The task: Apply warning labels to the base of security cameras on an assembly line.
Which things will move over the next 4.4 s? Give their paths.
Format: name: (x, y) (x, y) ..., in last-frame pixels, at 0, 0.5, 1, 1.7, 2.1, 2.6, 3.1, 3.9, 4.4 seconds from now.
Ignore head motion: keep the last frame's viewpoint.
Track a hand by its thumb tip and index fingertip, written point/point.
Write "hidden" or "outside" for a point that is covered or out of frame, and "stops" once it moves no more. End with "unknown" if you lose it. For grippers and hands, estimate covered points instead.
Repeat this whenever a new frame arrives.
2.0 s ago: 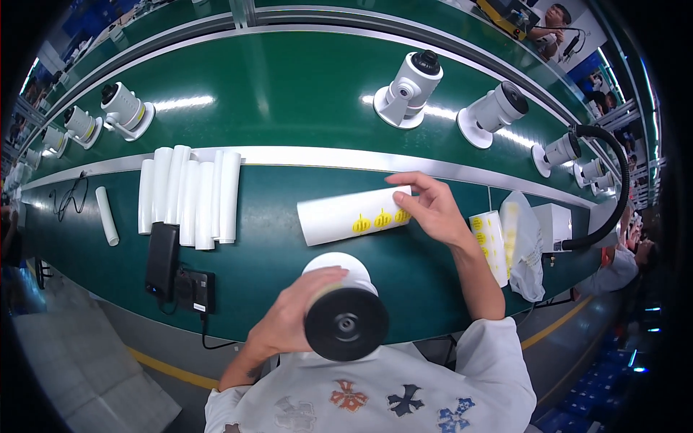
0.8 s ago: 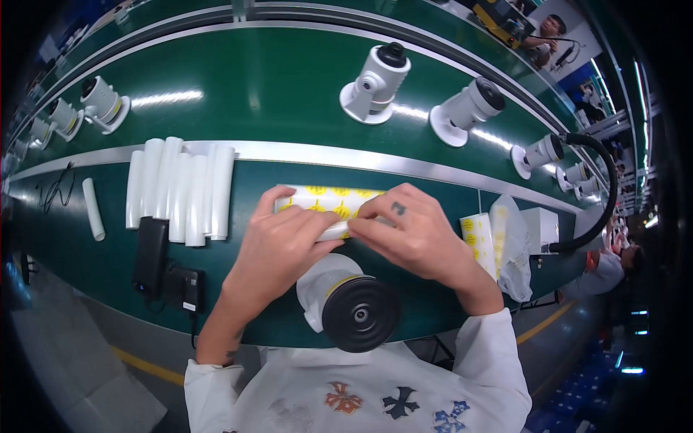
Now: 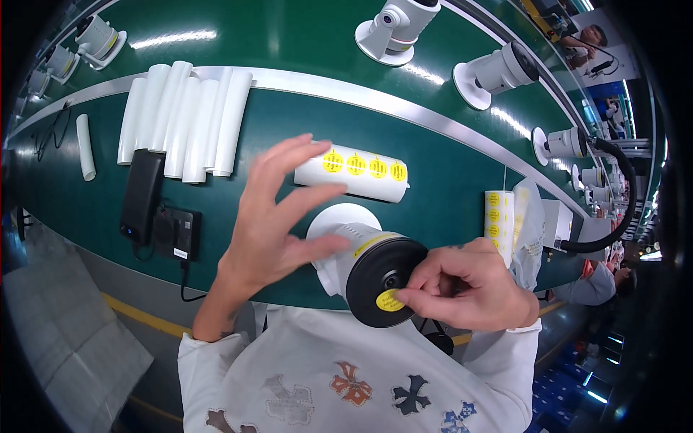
white security camera: (365, 263) (368, 263) (366, 262) (363, 262) (363, 263) (371, 267) (375, 259) (448, 241) (445, 254)
round yellow warning label: (391, 300) (393, 289) (392, 288) (390, 287) (389, 287) (389, 288) (392, 267) (513, 218) (482, 185)
left hand: (347, 247)/(337, 188) (362, 319)/(371, 302) (358, 313)/(369, 301) (362, 324)/(376, 303) (364, 325)/(378, 301) (373, 329)/(393, 298) (349, 341)/(383, 287) (327, 226)/(364, 188) (312, 255)/(325, 156)
right hand: (403, 302)/(415, 296) (406, 282)/(422, 282) (407, 283)/(422, 284) unknown

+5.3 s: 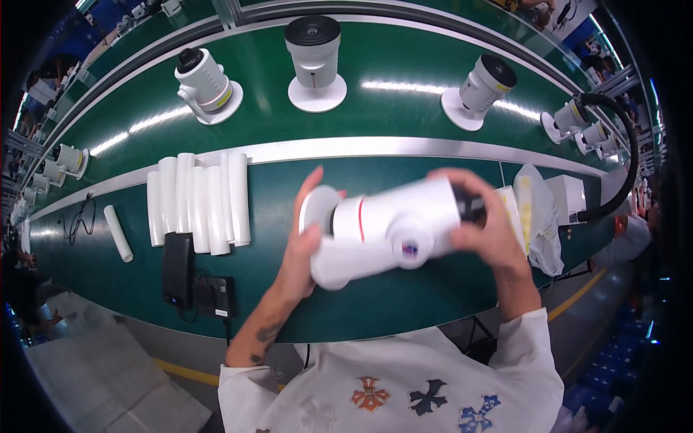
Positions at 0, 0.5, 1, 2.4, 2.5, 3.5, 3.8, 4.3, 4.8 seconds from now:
curled sheet of yellow labels: (348, 217) (348, 217) (363, 214) (405, 232) (406, 232) (395, 223) stops
white security camera: (390, 227) (407, 69) (381, 25) stops
white security camera: (315, 63) (297, 61) (335, 260) (443, 302) (443, 302) (443, 302) (447, 310) (456, 312) (464, 312)
round yellow warning label: hidden hidden hidden (417, 231) (417, 231) (460, 319) (463, 319) (472, 323) (479, 325)
left hand: (314, 219)/(317, 172) (322, 63)/(277, 42) (305, 263)/(298, 218) (404, 233)/(399, 221) (402, 228)/(397, 218) (419, 332)/(429, 318) (434, 340)/(444, 332) (439, 340)/(452, 336) (460, 358)/(469, 339)
right hand: (446, 235)/(437, 175) (386, 48)/(412, 48) (397, 208)/(389, 190) (423, 229)/(432, 224) (425, 227)/(432, 221) (473, 315)/(483, 311) (477, 315)/(488, 313) (486, 319)/(495, 317) (492, 321)/(501, 318)

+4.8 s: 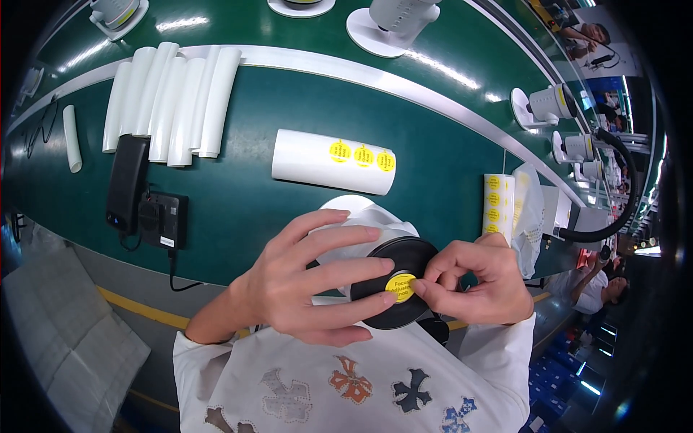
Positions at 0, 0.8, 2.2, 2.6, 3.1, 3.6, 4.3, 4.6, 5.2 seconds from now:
white security camera: (379, 262) (390, 267) (415, 199) (451, 208) (458, 230) (454, 260) (397, 242) (440, 30) (445, 11)
white security camera: (394, 19) (394, 19) (394, 19) (394, 19) (394, 19) (394, 19) (394, 19) (394, 19) outside
round yellow warning label: (401, 287) (410, 289) (510, 193) (504, 198) (497, 204) (490, 210) hidden hidden hidden
left hand: (369, 327)/(384, 302) (386, 332)/(411, 302) (303, 244)/(299, 149) (392, 324)/(310, 182) (359, 298)/(364, 188) (359, 339)/(358, 262) (331, 286)/(358, 266) outside outside
right hand: (420, 287)/(432, 286) (435, 271)/(443, 242) (459, 255)/(448, 155) (474, 258)/(439, 158) (498, 294)/(459, 161) (519, 272)/(414, 228) (458, 244)/(421, 205) (485, 13)/(488, 9) (474, 18)/(480, 10)

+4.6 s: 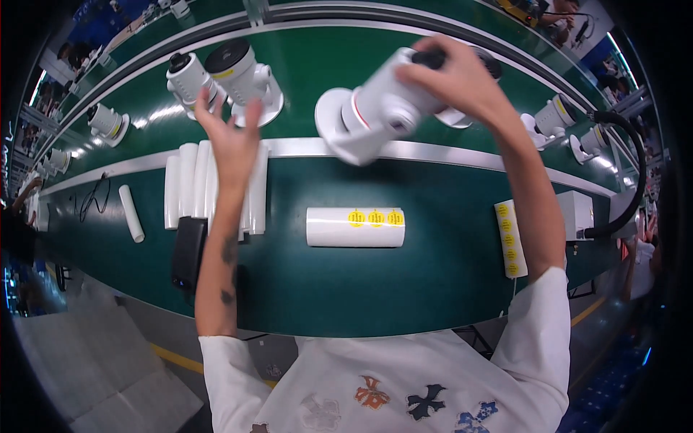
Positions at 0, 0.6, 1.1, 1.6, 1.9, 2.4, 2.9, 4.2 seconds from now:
curled sheet of yellow labels: (355, 227) (355, 227) (355, 227) (355, 227) (355, 227) (391, 231) (405, 234) (458, 220)
white security camera: (381, 105) (392, 78) (380, 85) (376, 82) (378, 75) (406, 88) stops
white security camera: (244, 80) (225, 106) (400, 291) (427, 291) (427, 291) (427, 291) (427, 291) (472, 292)
round yellow warning label: (356, 218) (356, 218) (356, 218) (356, 218) (356, 218) (356, 218) (403, 223) (469, 311)
left hand: (278, 114)/(208, 89) (230, 122)/(186, 93) (414, 318)/(404, 262) (389, 115)/(339, 81) (387, 99)/(346, 68) (392, 211)/(383, 184) (415, 220)/(410, 214) (474, 320)/(478, 301)
right hand: (400, 79)/(417, 62) (413, 75)/(421, 60) (356, 60)/(383, 36) (357, 60)/(369, 48) (358, 53)/(368, 41) (410, 208)/(404, 196) (438, 220)/(433, 210) (507, 297)/(514, 294)

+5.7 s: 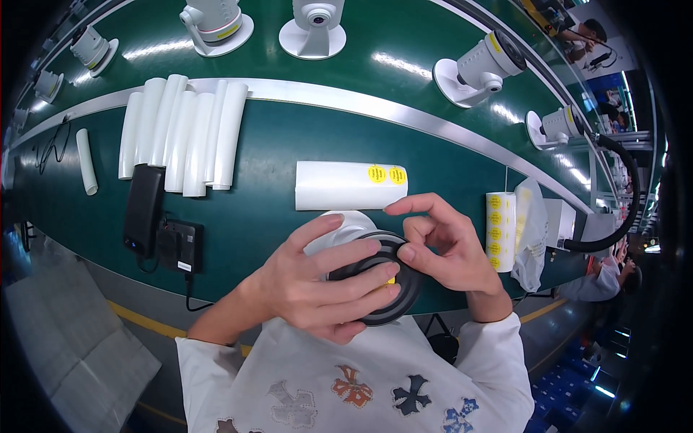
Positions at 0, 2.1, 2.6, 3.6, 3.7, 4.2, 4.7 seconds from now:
white security camera: (364, 268) (421, 223) (500, 156) (558, 96) stops
white security camera: (314, 22) (314, 22) (314, 22) (288, 19) (303, 42) (306, 73) (296, 71)
white security camera: (480, 67) (480, 67) (480, 67) (417, 33) (428, 48) (418, 116) (414, 110)
white security camera: (554, 127) (554, 127) (554, 127) (554, 127) (554, 127) (554, 127) (513, 97)
left hand: (363, 331)/(385, 293) (331, 173)/(348, 145) (323, 56)/(289, 49) (298, 30)/(253, 3) (314, 57)/(267, 21) (306, 90)/(268, 54) (312, 86)/(268, 50)
right hand: (398, 254)/(389, 211) (456, 252)/(438, 169) (523, 166)/(528, 125) (412, 29)/outside (421, 52)/outside (406, 148)/(440, 55) (497, 108)/(501, 118)

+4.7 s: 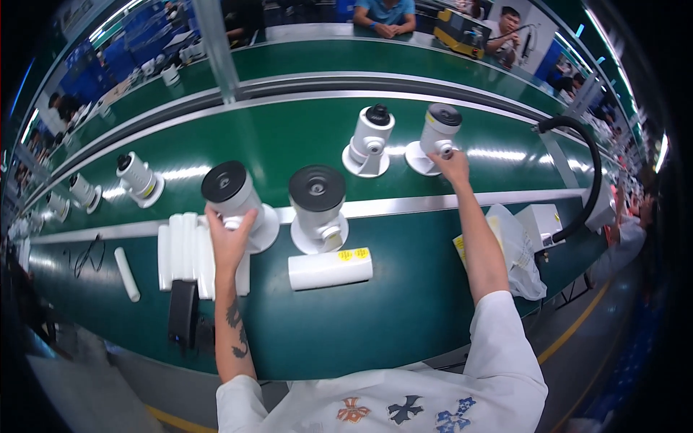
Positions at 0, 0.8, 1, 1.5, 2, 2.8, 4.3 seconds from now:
curled sheet of yellow labels: (330, 268) (330, 268) (330, 268) (331, 270) (343, 288) (335, 290) (320, 294)
white security camera: (435, 139) (365, 338) (350, 349) (343, 343) (343, 343) (343, 343) (348, 345)
round yellow warning label: (345, 255) (345, 255) (345, 255) (345, 255) (347, 281) (370, 333) (343, 352)
left hand: (254, 212)/(224, 193) (258, 215)/(231, 203) (263, 226)/(236, 209) (335, 279)/(332, 264) (338, 294)/(333, 280) (327, 271)/(317, 263) (338, 376)/(343, 366)
right hand: (430, 156)/(442, 162) (385, 355)/(394, 344) (375, 364)/(381, 350) (363, 270)/(360, 248) (366, 287)/(357, 276) (402, 353)/(412, 335) (370, 351)/(375, 345)

